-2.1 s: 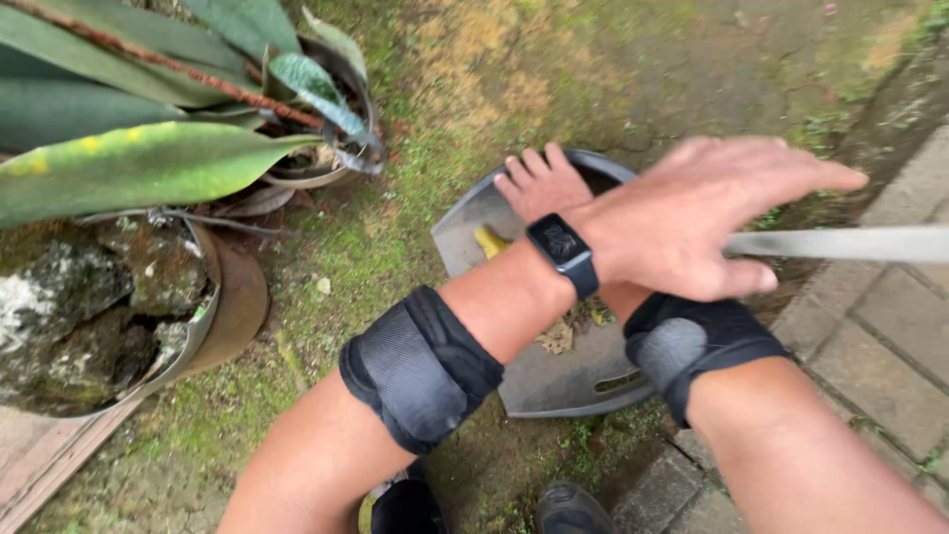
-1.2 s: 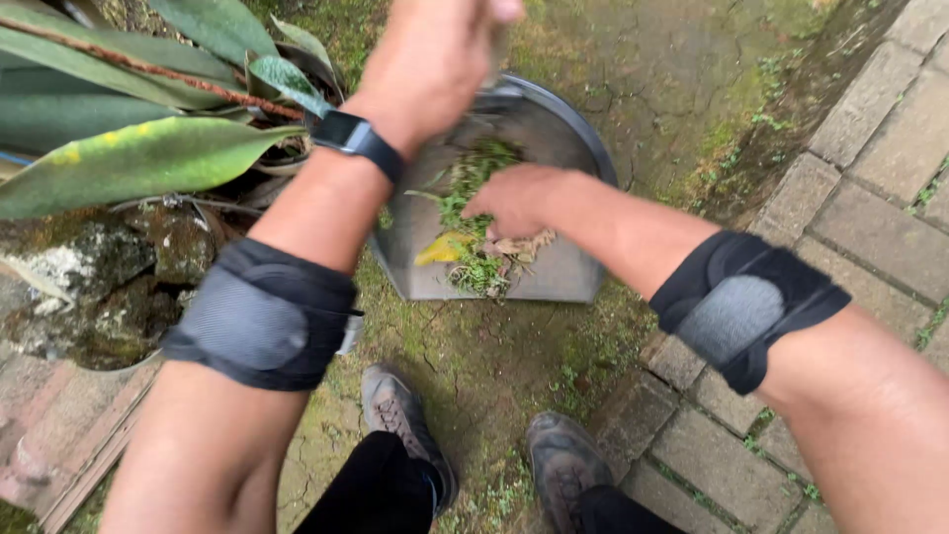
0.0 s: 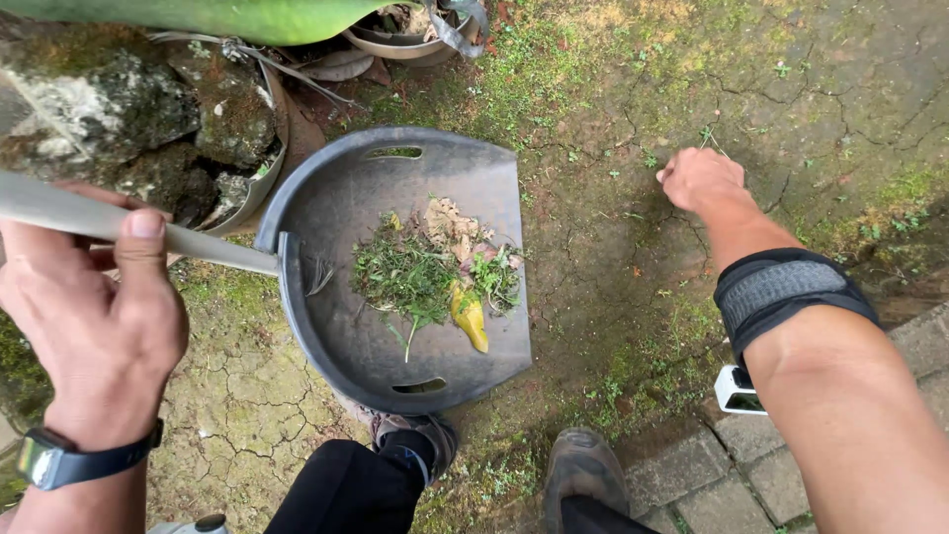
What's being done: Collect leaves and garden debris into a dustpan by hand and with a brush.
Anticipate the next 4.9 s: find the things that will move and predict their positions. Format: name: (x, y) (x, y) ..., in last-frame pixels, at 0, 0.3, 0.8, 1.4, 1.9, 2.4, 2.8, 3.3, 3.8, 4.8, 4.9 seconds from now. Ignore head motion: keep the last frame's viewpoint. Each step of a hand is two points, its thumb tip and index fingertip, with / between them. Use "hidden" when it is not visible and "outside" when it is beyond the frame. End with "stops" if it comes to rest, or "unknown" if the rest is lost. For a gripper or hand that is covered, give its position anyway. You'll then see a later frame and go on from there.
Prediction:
gray long-handled dustpan: (400, 267) (390, 251) (365, 283) (338, 313) (329, 312) (326, 316) (321, 318) (324, 334) (332, 311) (341, 301) (340, 304)
left hand: (137, 218)/(103, 206) (201, 201)/(203, 217) (138, 220)/(181, 263) (135, 295)/(151, 334) (168, 287)/(180, 329) (167, 277)/(183, 317) (163, 274)/(179, 316) (111, 279)/(150, 315) (119, 274)/(152, 303) (164, 260)/(190, 294) (164, 258)/(191, 294)
right hand: (660, 179)/(668, 182) (642, 156)/(667, 161) (524, 168)/(551, 172) (520, 194)/(534, 191) (518, 192)/(535, 193) (518, 208)/(536, 205) (498, 235)/(525, 229) (416, 257)/(433, 251) (497, 206)/(526, 206) (601, 182)/(626, 182) (600, 182)/(619, 183)

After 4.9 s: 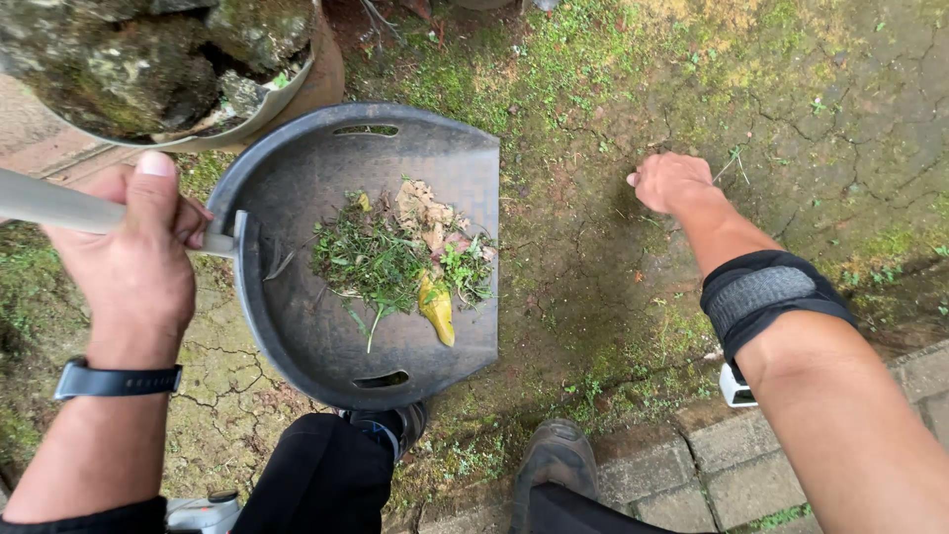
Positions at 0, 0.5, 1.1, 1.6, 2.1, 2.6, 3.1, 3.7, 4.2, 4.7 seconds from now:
gray long-handled dustpan: (363, 255) (362, 256) (355, 265) (347, 270) (353, 263) (359, 270) (364, 283) (456, 247) (445, 240) (423, 256)
left hand: (157, 156)/(184, 209) (154, 156)/(170, 212) (156, 152)/(173, 214) (131, 169)/(150, 224) (154, 181)/(170, 231) (185, 172)/(190, 226) (187, 179)/(189, 226) (345, 71)/(316, 140) (299, 95)/(288, 162) (218, 110)/(235, 185)
right hand: (631, 176)/(646, 181) (646, 157)/(657, 161) (586, 166)/(601, 172) (528, 203)/(540, 195) (630, 219)/(660, 224) (514, 214)/(527, 216) (488, 237)/(487, 229) (596, 391)/(621, 375) (582, 396)/(594, 385) (471, 205)/(478, 184)

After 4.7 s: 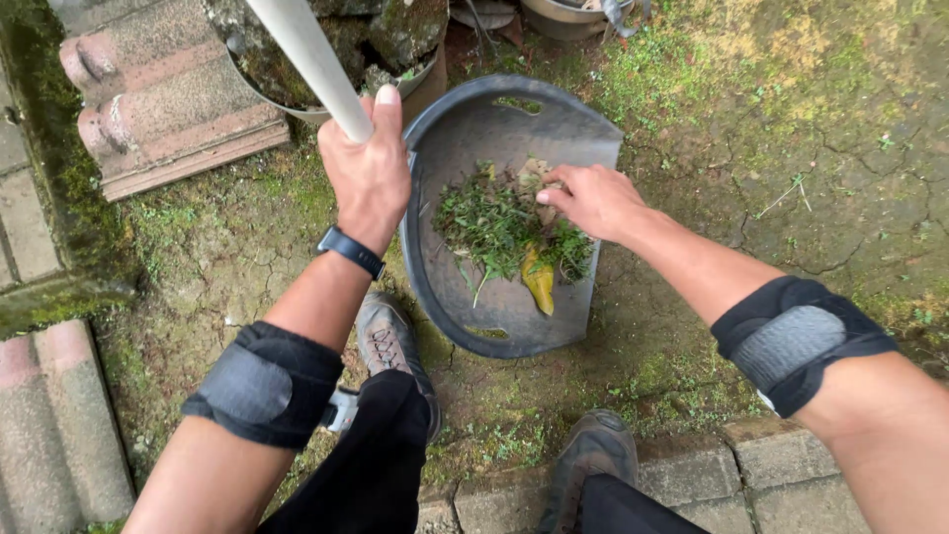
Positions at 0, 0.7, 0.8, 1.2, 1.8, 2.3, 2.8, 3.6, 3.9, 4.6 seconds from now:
gray long-handled dustpan: (507, 217) (474, 199) (478, 196) (481, 195) (477, 197) (482, 198) (477, 211) (475, 196) (477, 187) (481, 183)
left hand: (384, 89)/(382, 144) (326, 135)/(339, 174) (335, 134)/(347, 173) (342, 131)/(352, 168) (342, 129)/(356, 168) (353, 127)/(365, 168) (368, 124)/(365, 172) (379, 141)/(373, 187) (379, 138)/(375, 184) (386, 135)/(384, 181)
right hand: (542, 197)/(549, 183) (661, 165)/(684, 179) (655, 166)/(680, 183) (643, 161)/(654, 170) (603, 176)/(622, 187) (609, 164)/(635, 175) (587, 147)/(600, 158) (609, 118)/(634, 95) (621, 110)/(628, 103) (624, 87)/(620, 84)

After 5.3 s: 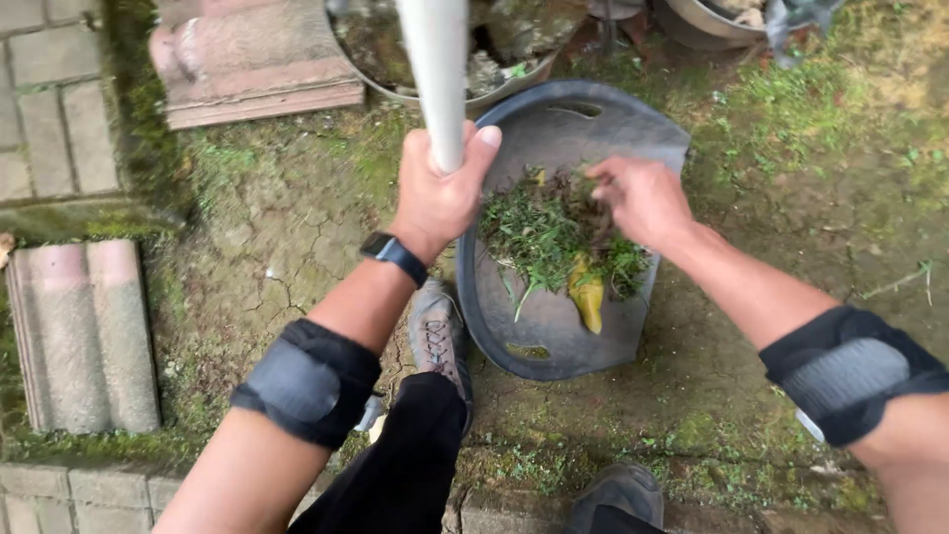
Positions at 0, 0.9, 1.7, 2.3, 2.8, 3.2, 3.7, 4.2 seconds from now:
gray long-handled dustpan: (566, 230) (576, 210) (571, 220) (570, 223) (581, 221) (580, 225) (576, 224) (582, 217)
right hand: (608, 187)/(603, 172) (733, 152)/(738, 148) (592, 214)/(586, 201) (715, 182)/(729, 171) (721, 147)/(725, 149) (631, 207)/(607, 183) (763, 171)/(777, 160) (765, 150)/(770, 147)

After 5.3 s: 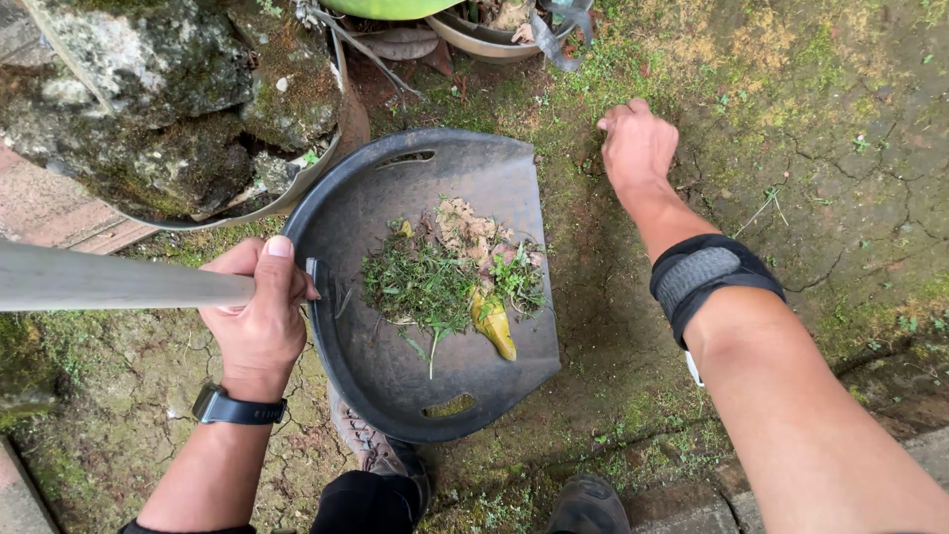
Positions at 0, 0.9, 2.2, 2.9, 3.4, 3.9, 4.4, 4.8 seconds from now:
gray long-handled dustpan: (427, 282) (426, 297) (422, 289) (417, 293) (408, 320) (426, 331) (424, 298) (429, 279)
left hand: (281, 240)/(289, 288) (288, 235)/(297, 289) (280, 238)/(282, 289) (282, 238)/(294, 286) (276, 239)/(280, 288) (274, 249)/(278, 304) (270, 245)/(273, 292) (275, 242)/(284, 292)
right hand: (612, 128)/(609, 121) (572, 143)/(585, 125) (607, 153)/(617, 155) (590, 163)/(595, 165) (520, 188)/(519, 182) (526, 230)/(545, 219) (695, 143)/(709, 140) (698, 109)/(708, 100)

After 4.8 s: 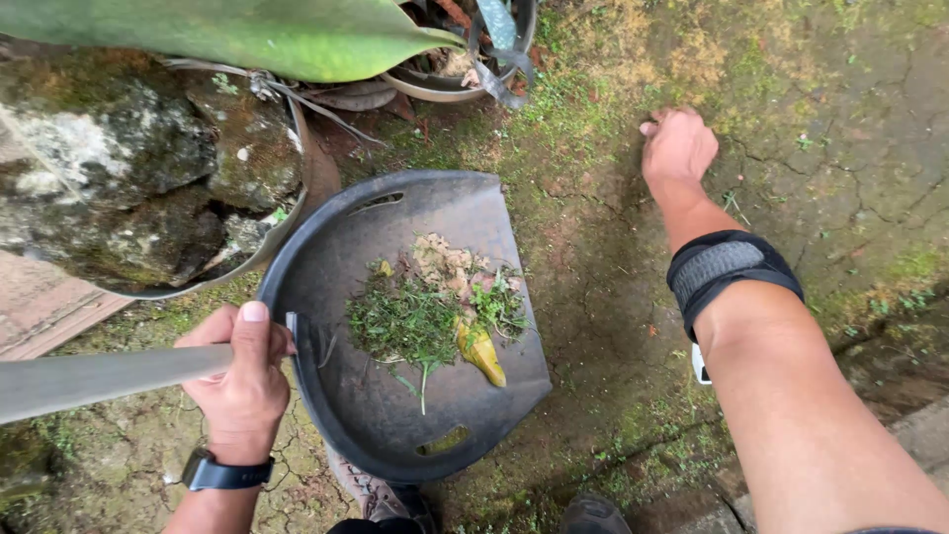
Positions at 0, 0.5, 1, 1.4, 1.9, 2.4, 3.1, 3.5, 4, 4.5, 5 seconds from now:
gray long-handled dustpan: (408, 323) (395, 329) (411, 335) (408, 322) (409, 322) (411, 323) (400, 356) (405, 344) (408, 329) stops
left hand: (255, 306)/(268, 352) (264, 299)/(270, 347) (253, 307)/(260, 353) (252, 309)/(264, 363) (256, 307)/(274, 350) (259, 310)/(277, 356) (261, 308)/(261, 362) (271, 312)/(278, 360) (277, 312)/(291, 358) stops
right hand: (653, 130)/(660, 122) (575, 154)/(570, 158) (557, 167)/(562, 168) (689, 125)/(696, 109) (684, 116)/(686, 119) (676, 127)/(686, 125) (427, 291)/(419, 280) (538, 173)/(535, 166) (524, 149)/(515, 140) (531, 137)/(537, 125) (541, 121)/(547, 118)

